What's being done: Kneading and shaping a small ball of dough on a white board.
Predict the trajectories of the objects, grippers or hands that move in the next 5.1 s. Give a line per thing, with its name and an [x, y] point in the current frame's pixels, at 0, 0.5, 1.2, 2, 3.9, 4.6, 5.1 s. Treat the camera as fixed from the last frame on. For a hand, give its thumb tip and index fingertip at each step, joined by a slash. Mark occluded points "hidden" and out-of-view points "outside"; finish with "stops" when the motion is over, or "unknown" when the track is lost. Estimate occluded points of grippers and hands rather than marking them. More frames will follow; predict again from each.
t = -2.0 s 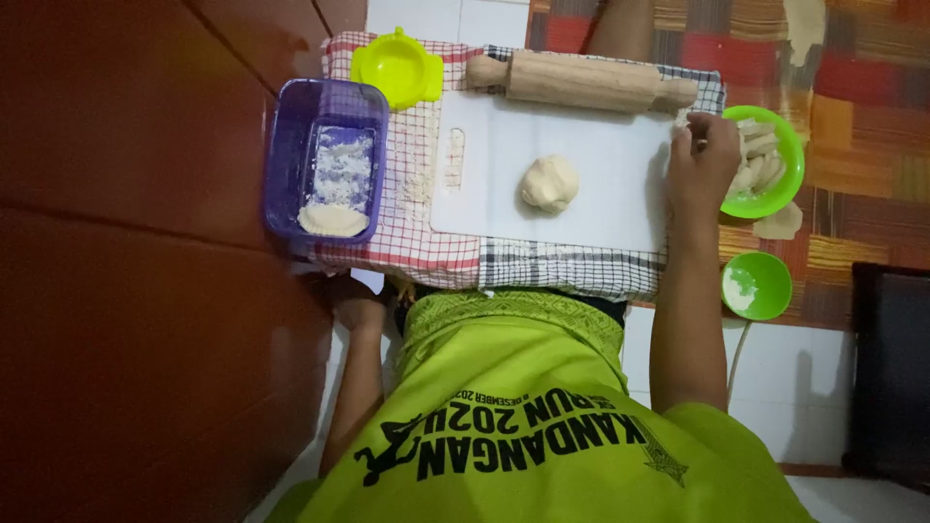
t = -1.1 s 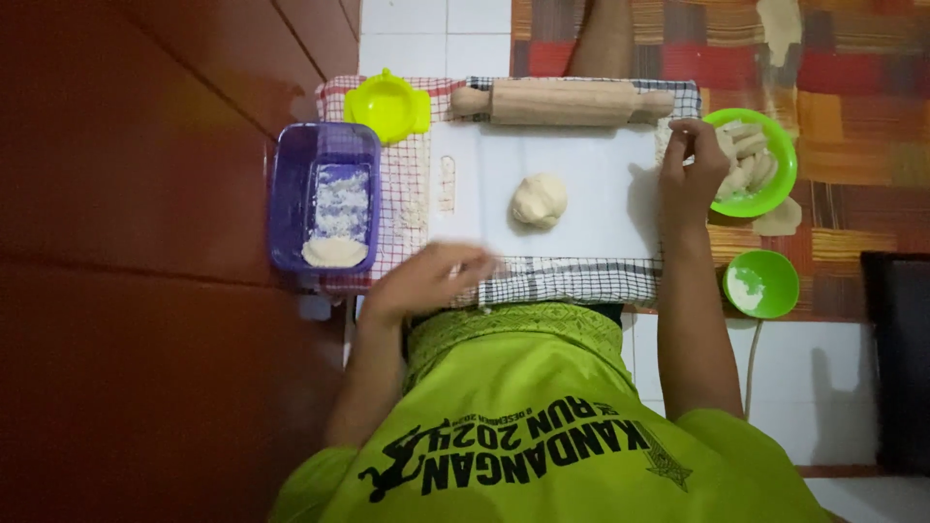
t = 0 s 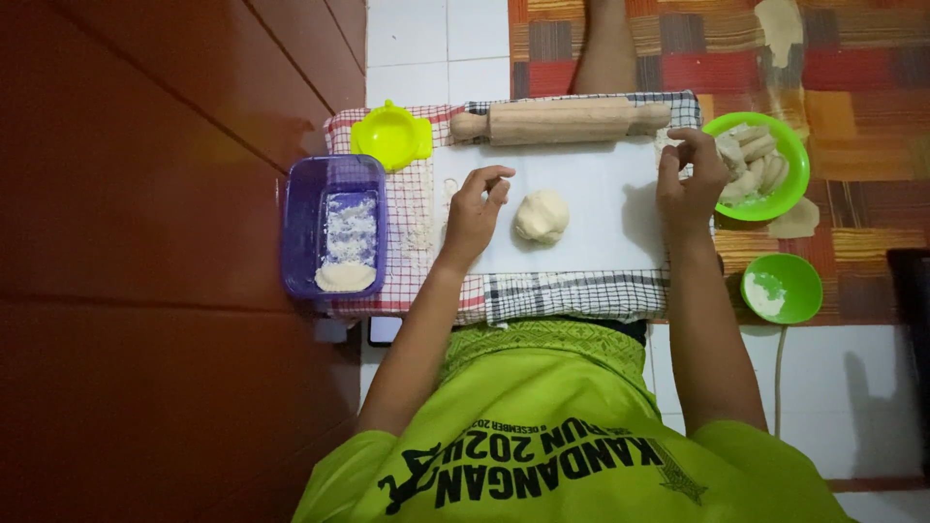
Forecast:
left hand: [506, 182]/[514, 171] [493, 180]/[496, 159] [455, 186]/[446, 168] [417, 170]/[419, 142] [473, 222]/[453, 180] [456, 196]/[422, 164] [506, 238]/[486, 195]
right hand: [674, 146]/[671, 132] [675, 147]/[672, 131] [530, 179]/[528, 156] [438, 199]/[433, 156] [444, 187]/[425, 165] [461, 195]/[430, 187] [475, 159]/[467, 147]

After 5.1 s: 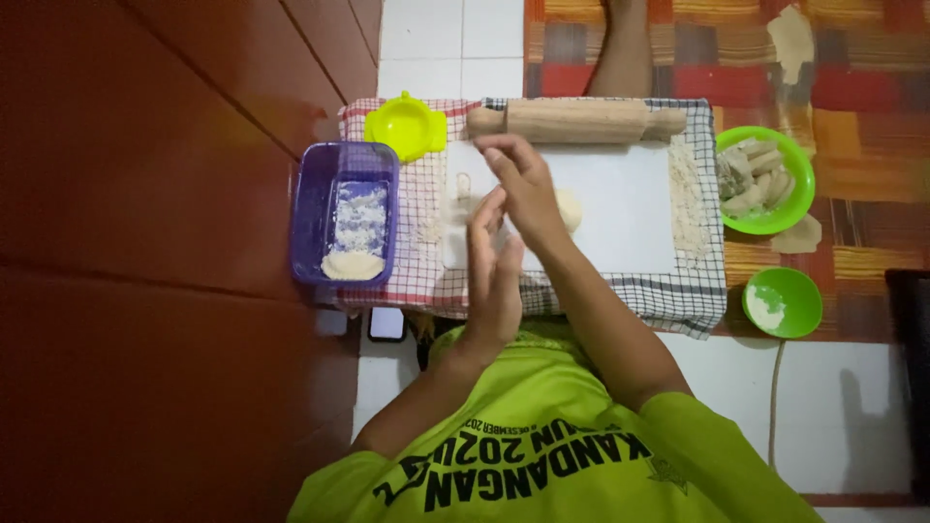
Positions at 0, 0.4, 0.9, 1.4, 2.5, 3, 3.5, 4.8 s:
left hand: [519, 234]/[501, 191] [487, 177]/[482, 182] [491, 187]/[479, 205] [459, 198]/[460, 176] [455, 185]/[451, 186] [449, 191]/[454, 190] [446, 193]/[452, 191] [462, 187]/[458, 186]
right hand: [490, 154]/[483, 141] [551, 202]/[551, 184] [569, 166]/[567, 152] [574, 145]/[566, 143] stops

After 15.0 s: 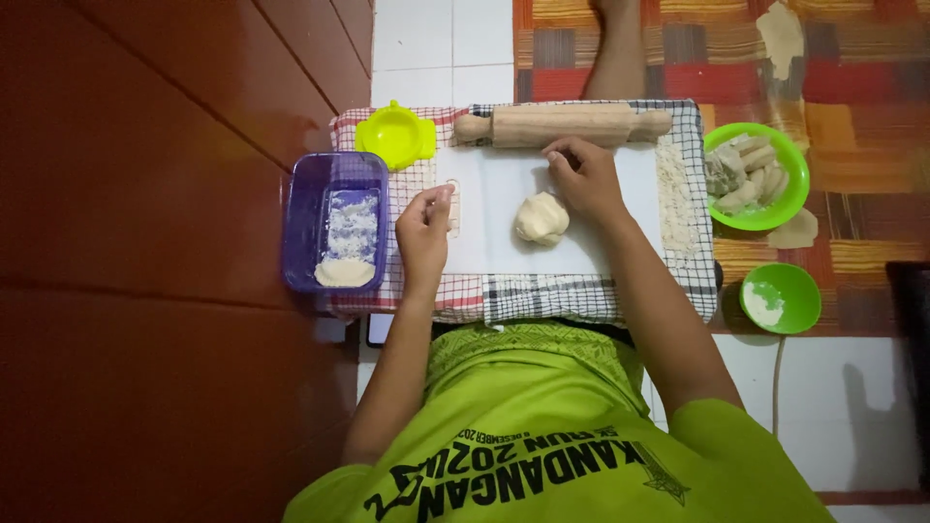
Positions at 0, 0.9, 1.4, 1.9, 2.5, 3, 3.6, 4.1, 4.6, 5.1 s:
left hand: [447, 195]/[450, 186] [575, 255]/[561, 192] [562, 222]/[557, 188] [504, 154]/[498, 150] [494, 142]/[493, 145] [497, 142]/[490, 142] [491, 144]/[489, 150] [493, 149]/[489, 148] [403, 134]/[432, 123] [402, 163]/[410, 126]
right hand: [550, 158]/[545, 153] [561, 149]/[556, 144] [577, 143]/[569, 138] [575, 139]/[570, 137] [564, 140]/[567, 115] [565, 141]/[566, 120] [565, 139]/[565, 116] [568, 143]/[568, 115] [575, 141]/[581, 108] [433, 151]/[411, 143]

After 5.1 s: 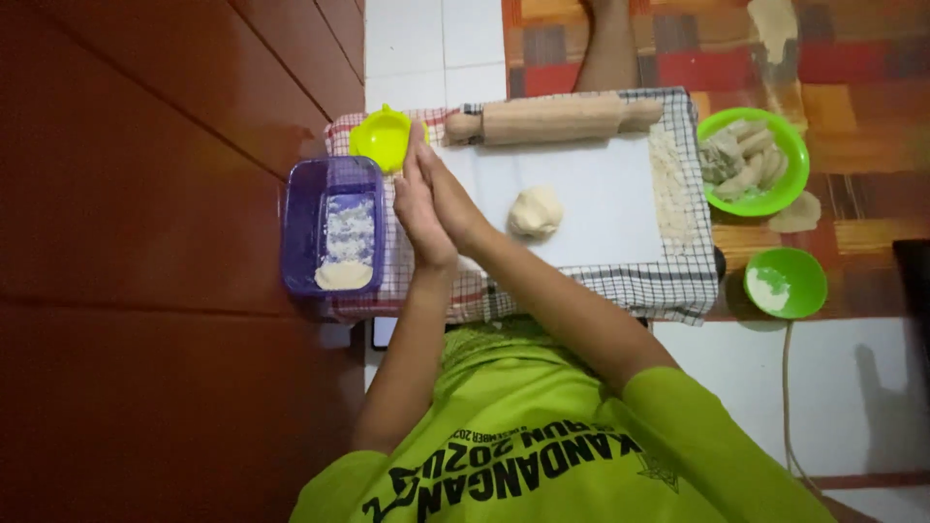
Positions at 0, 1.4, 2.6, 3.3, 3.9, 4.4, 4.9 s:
left hand: [390, 170]/[397, 133] [431, 172]/[428, 137] [556, 237]/[552, 201] [548, 222]/[543, 195] stops
right hand: [421, 158]/[399, 150] [453, 193]/[426, 188] [586, 190]/[613, 164] [644, 194]/[639, 181] [653, 214]/[648, 210] [672, 217]/[665, 207] [662, 220]/[665, 214]

